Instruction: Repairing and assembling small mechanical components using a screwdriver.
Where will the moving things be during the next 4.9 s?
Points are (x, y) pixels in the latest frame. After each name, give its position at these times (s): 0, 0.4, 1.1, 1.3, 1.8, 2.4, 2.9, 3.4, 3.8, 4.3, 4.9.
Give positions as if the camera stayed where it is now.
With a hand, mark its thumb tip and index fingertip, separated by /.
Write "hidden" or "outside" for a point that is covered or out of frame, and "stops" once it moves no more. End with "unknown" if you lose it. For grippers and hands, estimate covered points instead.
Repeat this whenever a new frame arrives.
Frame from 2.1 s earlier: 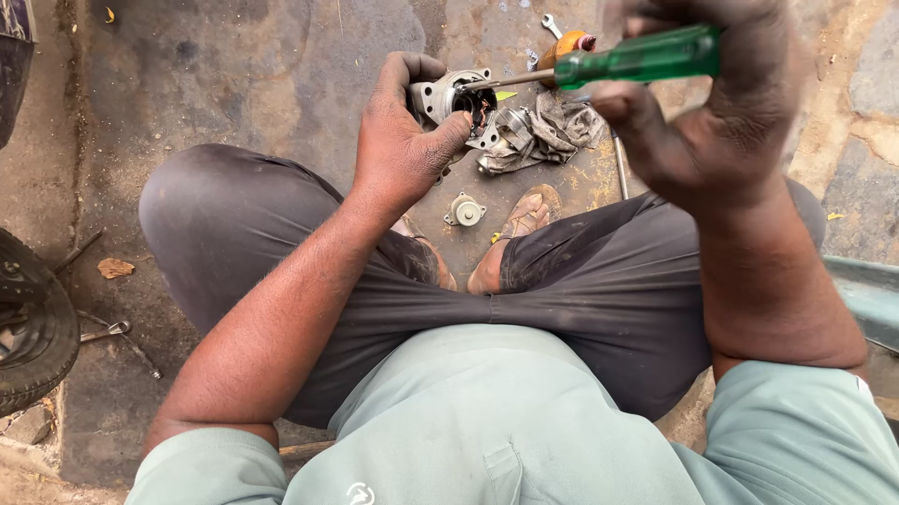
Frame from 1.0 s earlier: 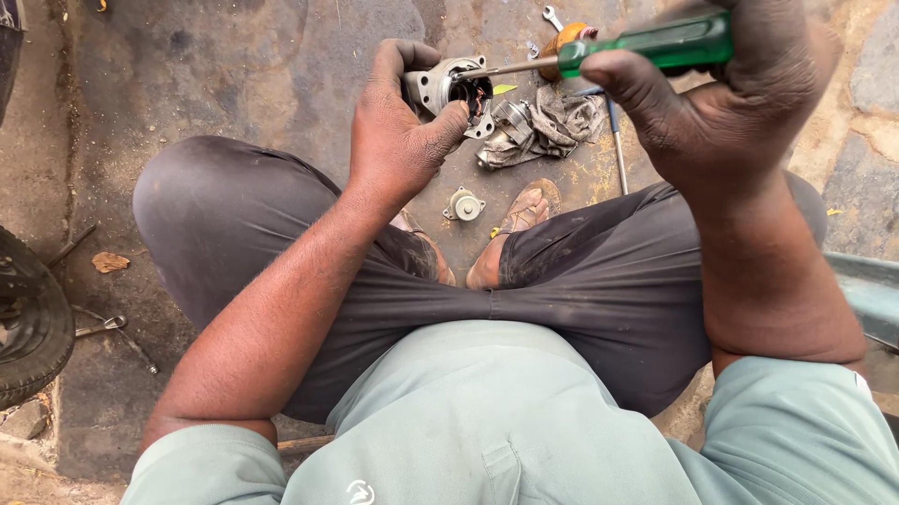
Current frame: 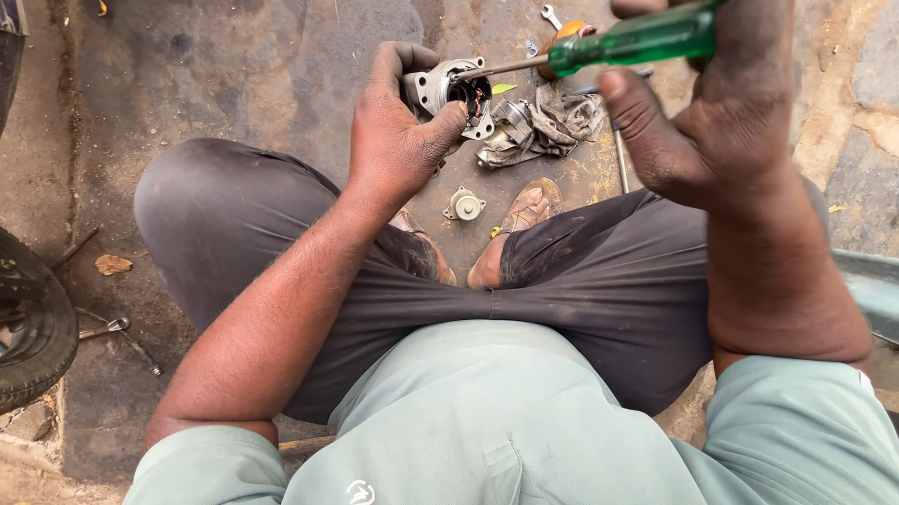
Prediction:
green-handled screwdriver: (587, 52) (581, 49) (591, 52) (584, 54) (582, 60) (575, 65) (571, 73) (565, 82) (571, 77) (567, 69) (567, 59)
right hand: (582, 77)/outside (591, 91)/outside (605, 62)/outside (587, 71)/outside (582, 77)/outside (584, 93)/(632, 2) (567, 92)/outside (562, 111)/(613, 13) (581, 89)/outside (575, 76)/(619, 20) (580, 84)/(612, 29)

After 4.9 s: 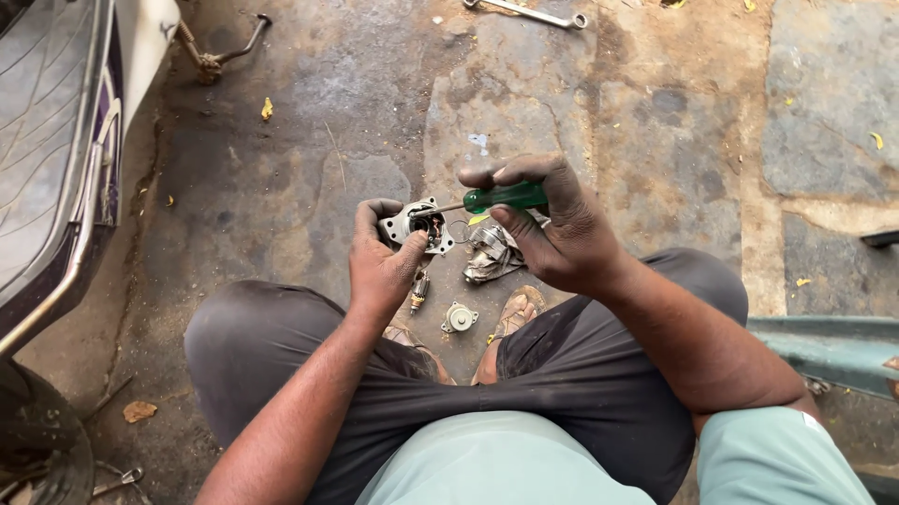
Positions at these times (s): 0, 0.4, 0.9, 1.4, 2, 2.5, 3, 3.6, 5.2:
green-handled screwdriver: (482, 201) (490, 191) (491, 206) (499, 220) (490, 274) (505, 268) (498, 228) (512, 211) (485, 291)
metal starter motor housing: (420, 227) (426, 229) (428, 226) (430, 231) (430, 223) (434, 224) (436, 217) (439, 231) hidden
left hand: (422, 234)/(399, 212) (426, 234)/(402, 213) (427, 228)/(407, 207) (407, 216)/(416, 202) (398, 208)/(410, 196) (403, 210)/(414, 197) (414, 215)/(414, 200) (421, 213)/(426, 199) unknown
right hand: (495, 213)/(503, 182) (494, 182)/(524, 145) (497, 214)/(516, 173) (472, 212)/(467, 208) (461, 227)/(443, 220) (459, 217)/(450, 221) (467, 241)/(457, 223) (492, 222)/(487, 219) (458, 260)/(465, 260)

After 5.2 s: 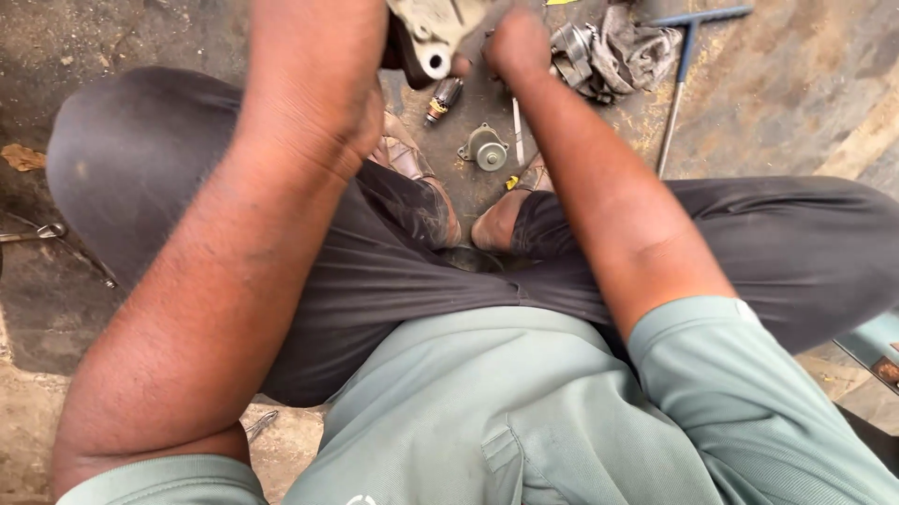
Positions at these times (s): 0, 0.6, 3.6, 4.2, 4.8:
green-handled screwdriver: (515, 101) (505, 89) hidden hidden outside
metal starter motor housing: hidden outside (533, 119) (514, 97) (503, 122)
right hand: (492, 43)/(502, 45) (496, 15)/(497, 9) unknown

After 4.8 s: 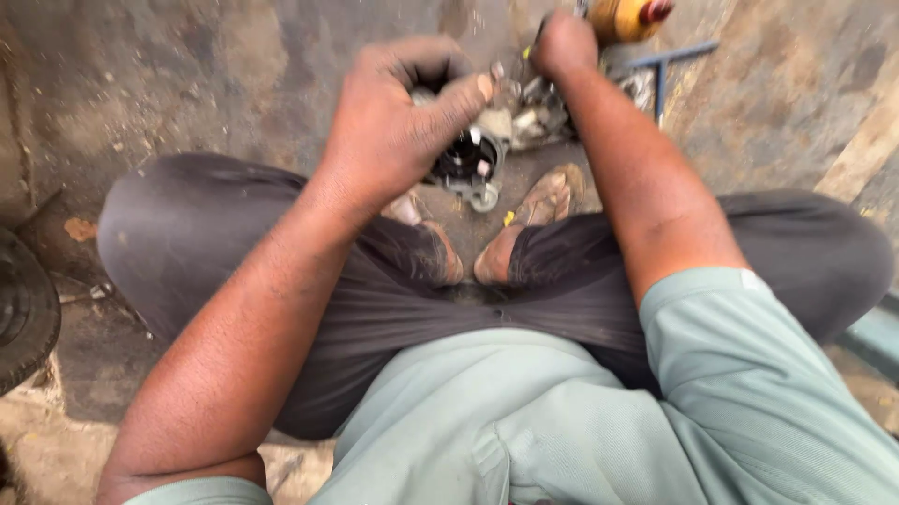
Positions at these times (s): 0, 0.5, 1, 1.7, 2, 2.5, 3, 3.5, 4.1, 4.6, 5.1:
green-handled screwdriver: (542, 35) outside (606, 61) (568, 181) (567, 178) (596, 173) (618, 134) (602, 133) (579, 89) (573, 100) (637, 107)
metal starter motor housing: (464, 151) (455, 109) (444, 129) (459, 158) (457, 155) (466, 164) (459, 138) (454, 142) (458, 143) (464, 145) (449, 138)
small carbon brush with copper lead: (497, 72) (501, 52) (492, 59) (489, 102) (489, 96) (515, 115) (501, 74) (495, 83) (495, 81) (498, 86) (483, 56)
left hand: (490, 85)/(473, 90) (491, 55)/(476, 63) (478, 68)/(463, 84) (491, 99)/(480, 98) (491, 101)/(485, 80) (504, 114)/(502, 104) (493, 82)/(496, 73) (486, 86)/(479, 79) (489, 90)/(475, 80) (486, 87)/(479, 69) (469, 68)/(480, 8)
right hand: (537, 48)/(546, 38) (498, 4)/(509, 1) (544, 98)/(555, 79) (501, 119)/(505, 107) (501, 112)/(509, 105) (517, 104)/(525, 93) (564, 36)/(582, 21) (515, 109)/(513, 88) (503, 103)/(518, 77) (506, 103)/(518, 76) (553, 74)/(549, 31)

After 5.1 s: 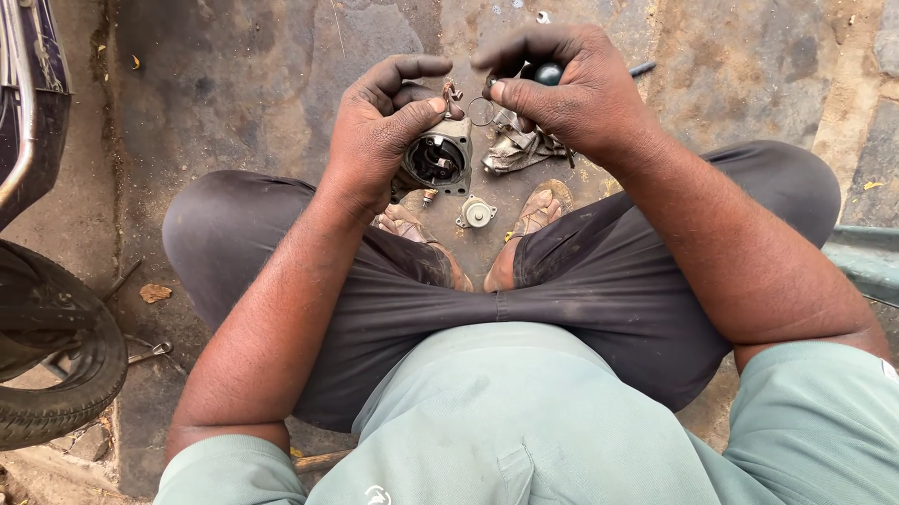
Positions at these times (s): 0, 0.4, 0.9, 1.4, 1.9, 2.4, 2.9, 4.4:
green-handled screwdriver: (558, 107) (522, 103) (533, 96) (567, 115) (530, 99) (520, 104) (523, 101) (490, 129)
metal starter motor housing: (435, 154) (434, 147) (453, 164) (460, 157) (454, 169) (453, 168) (454, 175) (431, 124)
small carbon brush with copper lead: (449, 95) (444, 89) (473, 95) (472, 86) (470, 102) (465, 99) (469, 103) (437, 142)
left hand: (441, 103)/(443, 68) (438, 95)/(435, 72) (463, 106)/(460, 75) (462, 100)/(458, 83) (464, 110)/(466, 110) (462, 109)/(461, 111) (467, 115)/(466, 113) (405, 68)/(412, 82)
right hand: (494, 94)/(486, 70) (466, 117)/(474, 98) (482, 94)/(491, 84) (498, 82)/(503, 81) (490, 100)/(490, 90) (476, 109)/(482, 102) (475, 103)/(480, 90) (444, 143)/(440, 125)

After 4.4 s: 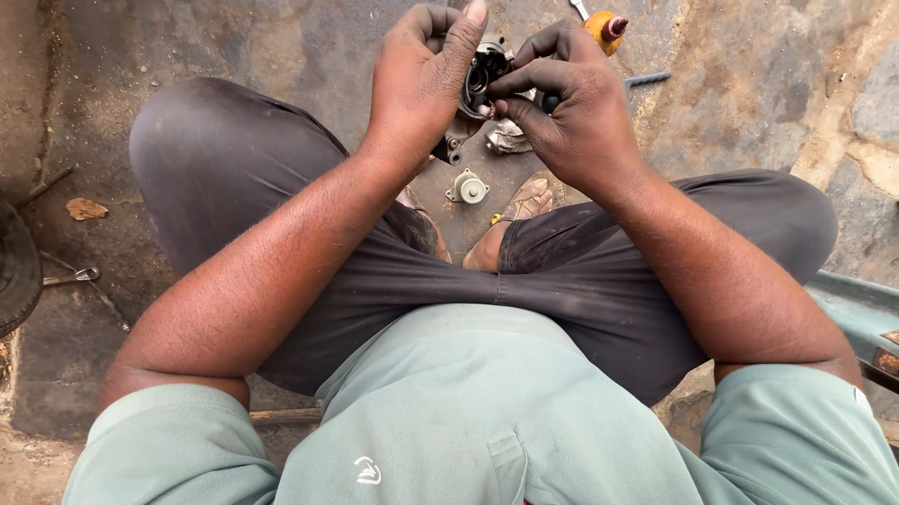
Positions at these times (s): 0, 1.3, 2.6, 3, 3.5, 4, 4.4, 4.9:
green-handled screwdriver: (552, 104) (549, 109) (542, 108) (546, 106) (573, 86) (566, 92) (570, 94) (600, 73)
small carbon brush with copper lead: (490, 105) (494, 109) (492, 107) (489, 103) (517, 90) (504, 101) (506, 100) (497, 110)
left hand: (477, 13)/(468, 32) (482, 12)/(471, 25) (485, 17)/(474, 23) (468, 10)/(468, 39) (516, 87)/(491, 36) (503, 94)/(497, 45) stops
right hand: (496, 108)/(499, 86) (498, 111)/(500, 93) (500, 109)/(505, 94) (493, 107)/(504, 94) (515, 91)/(526, 76) (518, 97)/(522, 91) (523, 91)/(523, 87) (566, 83)/(557, 70)

